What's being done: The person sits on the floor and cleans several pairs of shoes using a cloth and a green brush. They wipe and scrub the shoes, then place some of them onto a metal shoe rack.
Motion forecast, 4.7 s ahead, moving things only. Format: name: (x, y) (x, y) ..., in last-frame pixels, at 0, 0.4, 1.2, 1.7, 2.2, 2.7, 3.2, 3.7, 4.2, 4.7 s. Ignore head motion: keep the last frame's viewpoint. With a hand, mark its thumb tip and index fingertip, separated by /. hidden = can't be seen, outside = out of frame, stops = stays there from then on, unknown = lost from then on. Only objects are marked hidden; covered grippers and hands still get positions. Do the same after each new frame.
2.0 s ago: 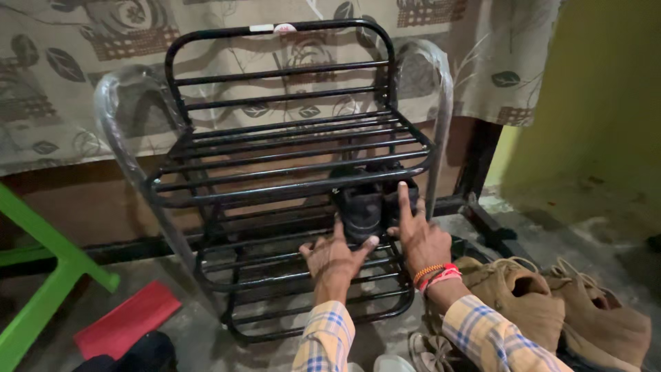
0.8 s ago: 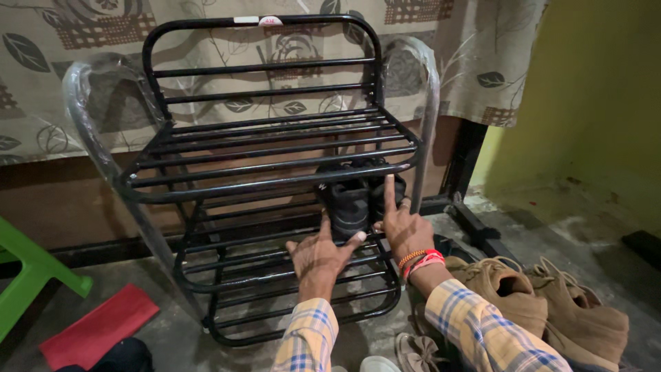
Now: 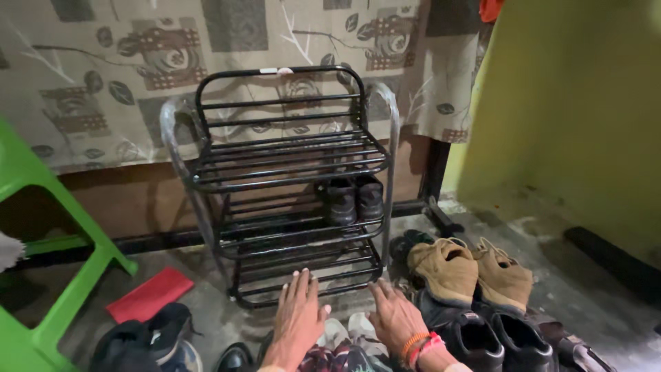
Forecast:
dark red striped cloth: (330, 361) (330, 361) (330, 361) (330, 361) (330, 361) (330, 361) (330, 361) (330, 361) outside outside
left hand: (327, 307)/(313, 275) (344, 280)/(340, 239) (340, 298)/(343, 246) (342, 299)/(342, 246) (341, 303)/(343, 248) (347, 299)/(336, 241) (333, 349)/(318, 303) outside outside outside
right hand: (371, 315)/(373, 280) (357, 275)/(366, 229) (364, 267)/(340, 223) (365, 275)/(356, 218) (359, 272)/(346, 219) (373, 285)/(351, 240) (397, 366)/(391, 311) outside outside outside

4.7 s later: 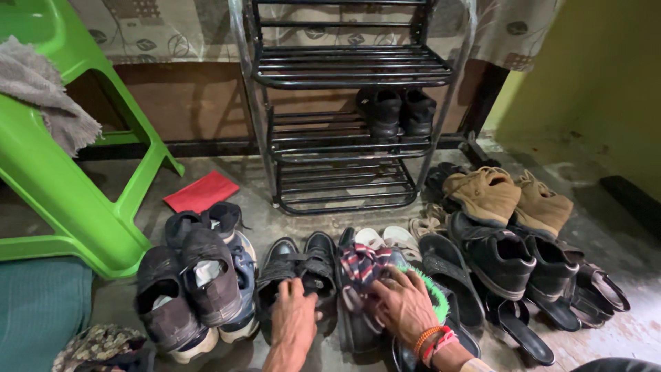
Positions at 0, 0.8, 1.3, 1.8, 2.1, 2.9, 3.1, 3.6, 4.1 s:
black leather shoe with velcro straps: (320, 275) (321, 234) (362, 262) (365, 257) (360, 259) (357, 283) (363, 279) (365, 250) (364, 283)
green-bristled shoe brush: (430, 293) (430, 293) (417, 279) (418, 283) (432, 281) (393, 269) (390, 269) (390, 267) (390, 252)
dark red striped cloth: (364, 271) (373, 303) (380, 304) (392, 306) stops
left hand: (319, 313)/(315, 298) (325, 259)/(321, 247) (356, 298)/(358, 285) (370, 277)/(360, 277) (367, 269)/(368, 265) (344, 239)/(343, 255) (354, 255)/(361, 277) (360, 259)/(372, 263) (355, 251)/(374, 260)
right hand: (371, 305)/(367, 285) (374, 300)/(371, 290) (417, 294)/(435, 256) (411, 293)/(439, 279) (433, 275)/(436, 266) (397, 284)/(402, 259) (392, 289)/(401, 260) (387, 288)/(395, 256) (386, 271)/(391, 244)

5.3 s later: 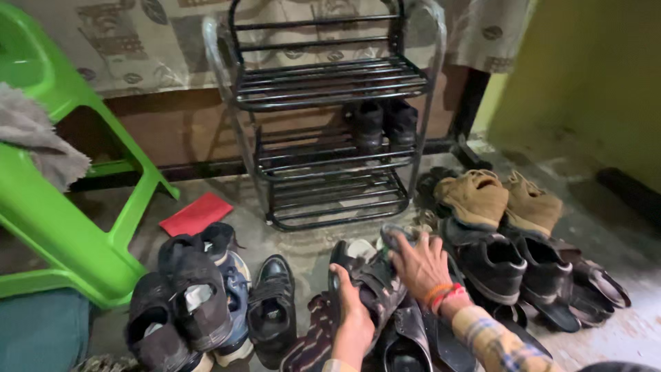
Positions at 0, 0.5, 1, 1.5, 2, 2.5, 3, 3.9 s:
black leather shoe with velcro straps: (378, 289) (366, 295) (354, 285) (347, 304) (343, 301) (336, 302) (334, 309) (376, 283)
green-bristled shoe brush: (398, 244) (380, 271) (400, 243) (385, 264) (386, 267) (357, 279) (358, 280) (420, 262)
left hand: (333, 270)/(369, 270) (332, 273)/(368, 271) (382, 291)/(374, 301) (390, 324)/(379, 301) (391, 335)/(375, 298) (391, 339)/(379, 323) (388, 335)/(374, 297) (376, 287)/(389, 282)
right hand: (394, 257)/(394, 232) (380, 301)/(372, 268) (399, 256)/(395, 221) (394, 294)/(370, 264) (402, 302)/(378, 269) (372, 313)/(349, 282) (363, 321)/(339, 284) (415, 285)/(421, 250)

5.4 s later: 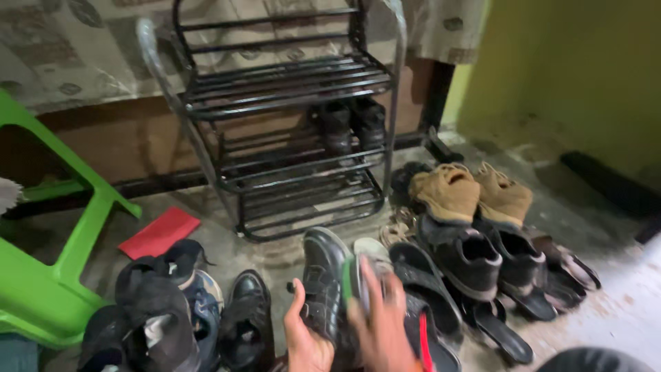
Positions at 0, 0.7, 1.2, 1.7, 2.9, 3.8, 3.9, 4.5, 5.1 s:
black leather shoe with velcro straps: (324, 284) (334, 284) (344, 305) (338, 304) (328, 311) (352, 301) (354, 297) (331, 289) (331, 252)
green-bristled shoe brush: (357, 283) (374, 339) (350, 245) (347, 266) (329, 269) (376, 260) (361, 222) (345, 237) (400, 259)
left hand: (295, 279)/(320, 270) (312, 279)/(330, 282) (333, 301)/(330, 299) (323, 300)/(328, 294) (312, 293)/(323, 303) (334, 264)/(350, 266) (338, 263)/(355, 266) (309, 263)/(319, 258) (323, 252)/(324, 242)
right hand: (353, 310)/(368, 269) (362, 368)/(367, 330) (343, 264)/(344, 230) (344, 279)/(347, 249) (331, 288)/(316, 258) (373, 298)/(363, 253) (360, 257)/(350, 215) (345, 278)/(339, 231) (431, 256)/(394, 253)

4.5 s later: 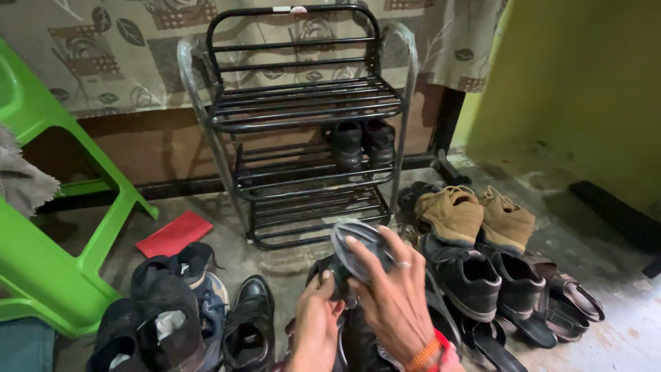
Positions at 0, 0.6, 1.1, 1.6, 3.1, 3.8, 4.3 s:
black leather shoe with velcro straps: (346, 300) (345, 266) (361, 293) (349, 302) (364, 325) stops
green-bristled shoe brush: (362, 251) (413, 278) (442, 276) (437, 285) (432, 294) (432, 294) (433, 300)
left hand: (325, 274)/(335, 270) (340, 264)/(341, 256) (378, 283)/(368, 275) (415, 317)/(404, 302) (440, 317)/(430, 304) (389, 252)/(390, 252) (333, 232)/(333, 230)
right hand: (360, 291)/(357, 245) (443, 278)/(407, 272) (474, 276)/(436, 266) (465, 282)/(430, 273) (456, 292)/(432, 282) (455, 293)/(434, 278) (456, 291)/(425, 286)

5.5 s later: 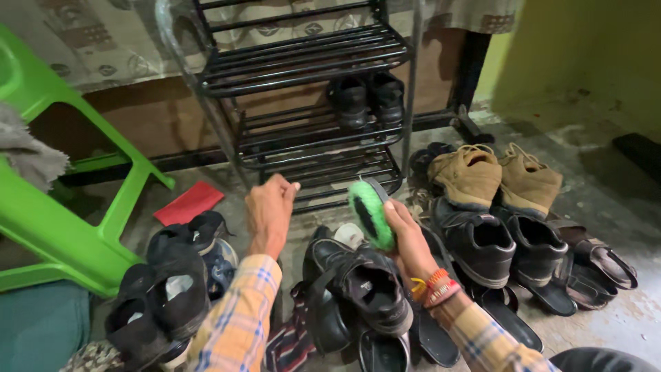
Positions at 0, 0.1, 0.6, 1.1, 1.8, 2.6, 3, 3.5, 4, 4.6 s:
black leather shoe with velcro straps: (362, 284) (362, 284) (362, 284) (362, 284) (362, 284) (362, 284) (354, 272) (368, 284) (351, 287) (346, 285)
green-bristled shoe brush: (372, 214) (363, 211) (346, 218) (341, 221) (359, 226) (379, 230) (408, 241) (391, 256) (382, 276) (381, 277)
left hand: (292, 186)/(287, 190) (280, 181)/(275, 173) (328, 210)/(322, 199) (313, 211)/(310, 210) (321, 216)/(318, 210) (279, 228)/(268, 194) (403, 302)/(379, 301) (334, 263)/(335, 264) (307, 269)/(282, 259) (324, 284)/(314, 269)
right hand: (389, 205)/(377, 201) (381, 198)/(364, 197) (362, 212)/(351, 198) (352, 219)/(350, 203) (370, 224)/(369, 209) (395, 225)/(391, 211) (430, 234)/(416, 220) (405, 254)/(400, 245) (396, 274)/(390, 267) (390, 277)/(389, 267)

